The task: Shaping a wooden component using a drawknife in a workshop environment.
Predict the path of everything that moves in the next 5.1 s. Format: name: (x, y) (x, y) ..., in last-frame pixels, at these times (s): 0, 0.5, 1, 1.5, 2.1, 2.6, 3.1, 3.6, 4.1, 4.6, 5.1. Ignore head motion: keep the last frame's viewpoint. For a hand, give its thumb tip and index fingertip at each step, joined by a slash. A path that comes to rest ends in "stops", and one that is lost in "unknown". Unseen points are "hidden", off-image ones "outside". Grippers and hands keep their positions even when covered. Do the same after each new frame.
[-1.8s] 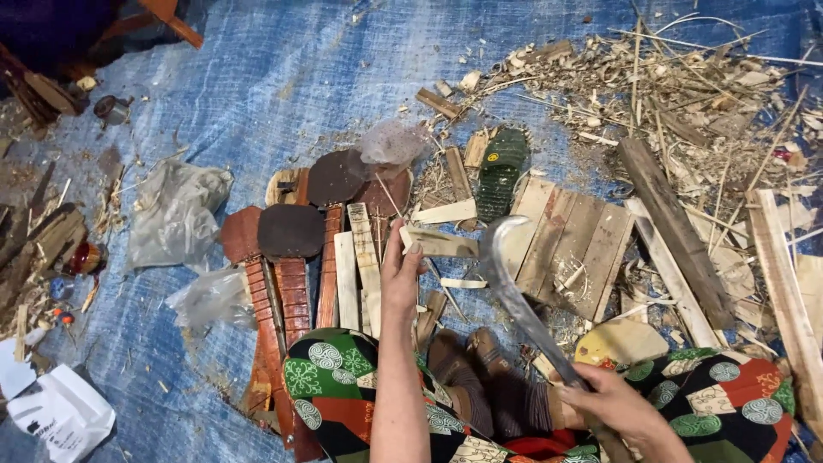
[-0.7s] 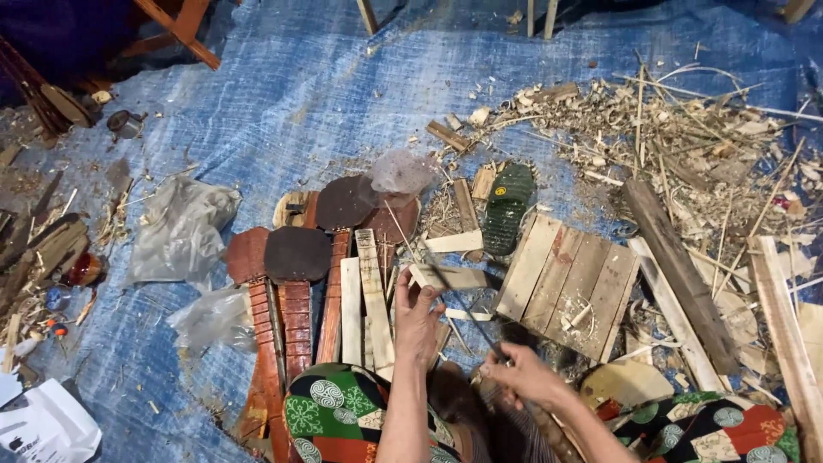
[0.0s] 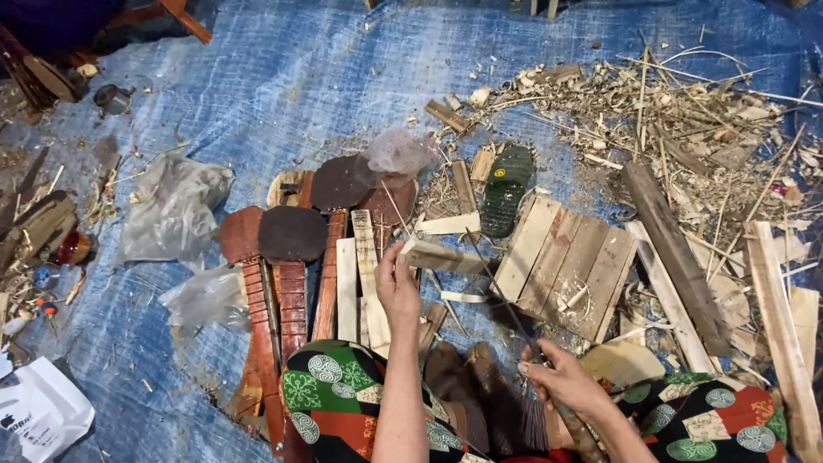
curved machete with wooden handle: (523, 332) (519, 343) (486, 337) (485, 336) (496, 325) (486, 332) (491, 330) (507, 331) (500, 327) (505, 323) (486, 329)
left hand: (402, 260)/(404, 244) (431, 262)/(412, 243) (433, 290)/(406, 252) (439, 288)/(413, 251) (438, 290)/(413, 252) (439, 287)/(411, 250) (441, 284)/(413, 249) (441, 284)/(418, 246) (441, 274)/(414, 236) stops
right hand: (522, 366)/(521, 361) (525, 384)/(521, 358) (486, 370)/(487, 359) (484, 367)/(484, 357) (489, 353)/(494, 353) (480, 365)/(488, 363) (482, 364)/(491, 365) (499, 355)/(503, 348) (495, 359)/(502, 360) (495, 346)/(500, 349) (480, 354)/(488, 355)

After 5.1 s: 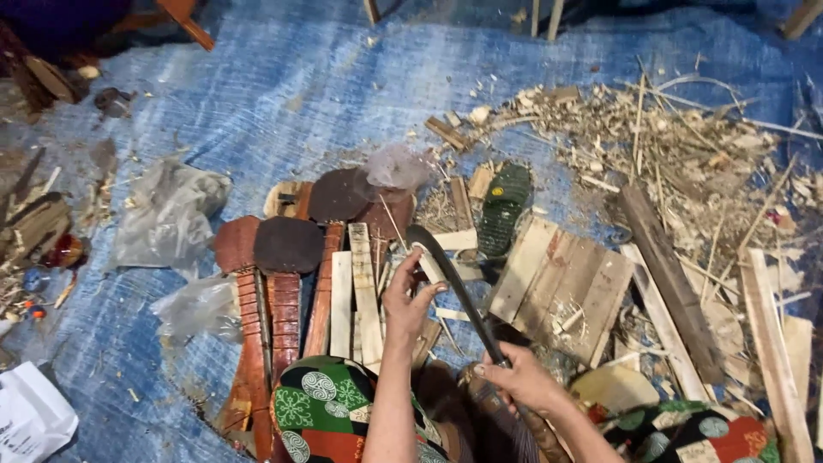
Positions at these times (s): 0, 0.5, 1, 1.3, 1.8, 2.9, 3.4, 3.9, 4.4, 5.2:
curved machete with wooden handle: (487, 341) (487, 317) stops
right hand: (482, 366)/(490, 368) (488, 355)/(494, 355) stops

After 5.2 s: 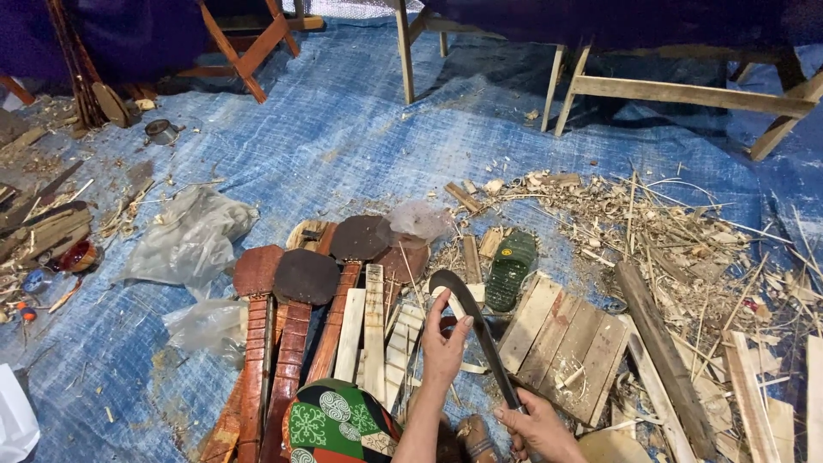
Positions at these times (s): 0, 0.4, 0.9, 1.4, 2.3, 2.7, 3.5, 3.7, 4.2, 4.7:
curved machete with wooden handle: (499, 376) (499, 376) (499, 377) (499, 377) (497, 376) (503, 381) (506, 395) (507, 399) (494, 401) (508, 390)
small pale wooden block: (455, 306) (454, 305) (453, 306) (453, 307) (453, 306) (456, 308) (473, 318) stops
right hand: (497, 410)/(503, 413) (497, 412)/(502, 412) (497, 411)/(501, 412) (498, 412)/(501, 411) (497, 411)/(500, 412) (503, 424)/(498, 406) (503, 437)/(504, 429) (501, 435)/(501, 431) (489, 440)/(491, 434) (503, 438)/(505, 432)

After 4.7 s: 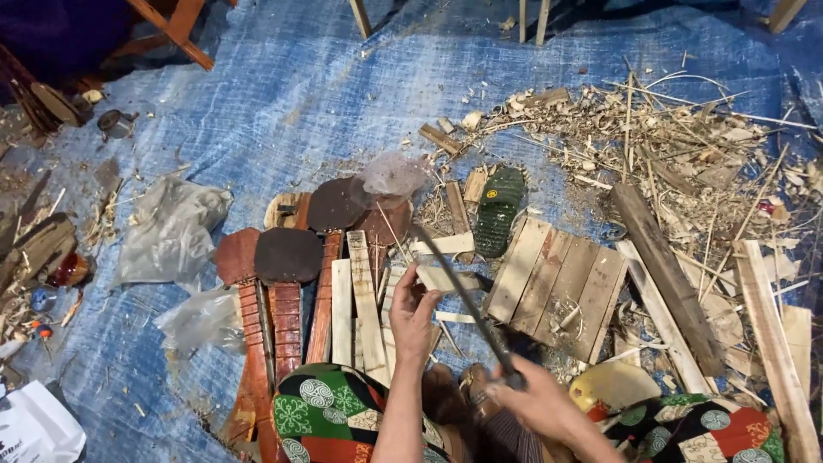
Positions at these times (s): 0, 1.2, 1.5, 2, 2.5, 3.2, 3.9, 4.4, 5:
curved machete with wooden handle: (494, 345) (499, 346) (498, 348) (494, 352) (490, 352) (483, 358) stops
small pale wooden block: (444, 280) (441, 282) (442, 283) (440, 283) (436, 286) (431, 290) stops
left hand: (437, 299)/(412, 267) (440, 300)/(419, 270) (434, 299)/(412, 270) (433, 298)/(409, 271) (434, 302)/(412, 274) (404, 279)/(412, 279) (405, 279)/(410, 290) stops
right hand: (491, 393)/(494, 386) (494, 383)/(501, 382) (492, 394)/(497, 387) (492, 399)/(497, 390) (485, 388)/(493, 386) (481, 393)/(486, 390) (475, 393)/(482, 390) (475, 395)/(478, 391) (477, 390)/(486, 387)

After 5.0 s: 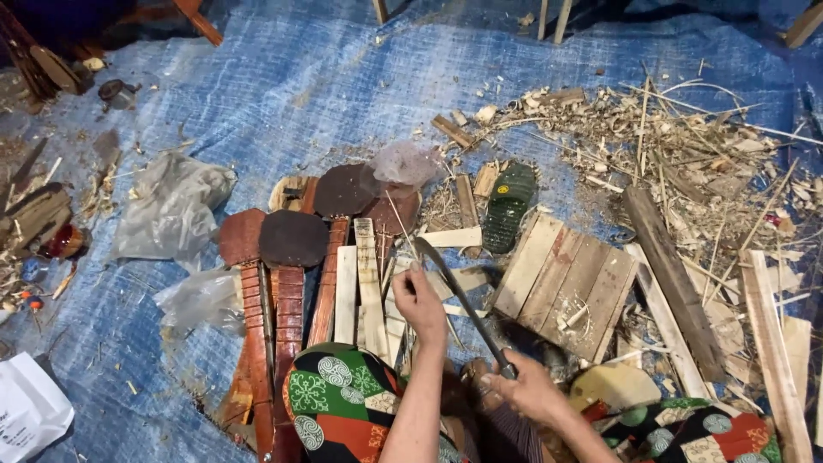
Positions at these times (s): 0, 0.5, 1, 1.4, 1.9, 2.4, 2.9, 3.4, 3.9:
curved machete with wooden handle: (492, 347) (501, 339) (500, 339) (494, 344) (498, 344) (503, 337) (509, 340) (501, 342) (500, 342)
right hand: (487, 377)/(495, 375) (496, 389)/(502, 383) (497, 387)/(503, 384) (491, 377)/(494, 374) (493, 382)/(498, 375) (501, 386)/(507, 382) (505, 389)/(512, 387) (498, 382)/(504, 376) (497, 379)/(499, 370)

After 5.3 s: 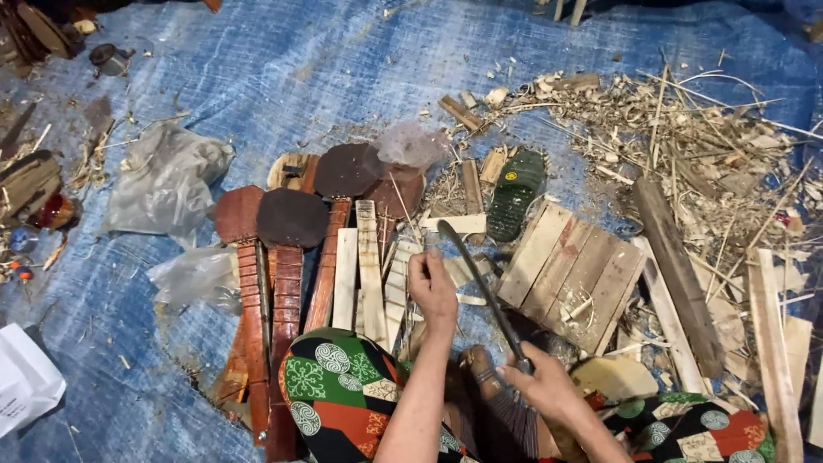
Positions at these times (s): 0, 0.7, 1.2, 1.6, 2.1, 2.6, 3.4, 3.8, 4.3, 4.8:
right hand: (503, 376)/(510, 370) (504, 387)/(510, 383) (501, 378)/(506, 375) (498, 377)/(504, 375) (513, 389)/(519, 385) (508, 386)/(517, 383) (510, 380)/(517, 378) (504, 376)/(512, 374) (500, 373)/(507, 371) (504, 370)/(508, 365)

